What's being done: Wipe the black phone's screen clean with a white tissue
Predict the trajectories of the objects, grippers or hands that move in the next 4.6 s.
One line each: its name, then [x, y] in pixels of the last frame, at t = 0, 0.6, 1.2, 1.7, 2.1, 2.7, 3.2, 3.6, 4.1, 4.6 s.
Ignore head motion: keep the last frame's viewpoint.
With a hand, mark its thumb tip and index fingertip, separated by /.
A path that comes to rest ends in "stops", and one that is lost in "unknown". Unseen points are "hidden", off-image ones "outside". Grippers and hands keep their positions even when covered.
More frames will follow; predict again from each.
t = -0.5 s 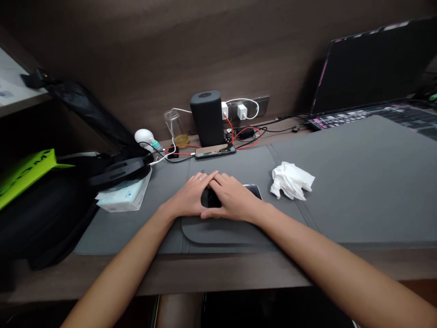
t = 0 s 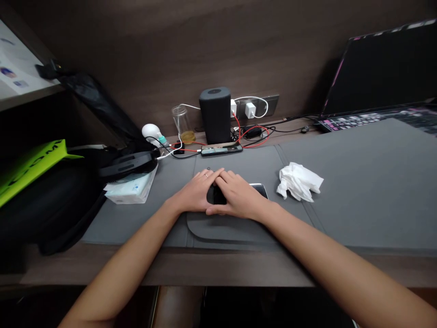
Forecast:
crumpled white tissue: [299, 181] [299, 181] [299, 181] [299, 181] [299, 181] [299, 181] [299, 181] [299, 181] [296, 187] [269, 201]
left hand: [225, 213]/[226, 169] [225, 213]/[226, 170] [224, 212]/[226, 172] [224, 212]/[225, 174] [224, 211]/[226, 175] [225, 213]/[226, 170] [225, 201]/[224, 172] [211, 175]/[218, 177] [212, 185]/[217, 177] [211, 199]/[221, 188]
right hand: [206, 212]/[210, 181] [206, 213]/[210, 181] [206, 213]/[210, 183] [208, 215]/[210, 183] [207, 215]/[209, 182] [207, 217]/[210, 183] [222, 215]/[214, 187] [248, 172]/[243, 176] [279, 172]/[276, 164] [275, 204]/[258, 191]

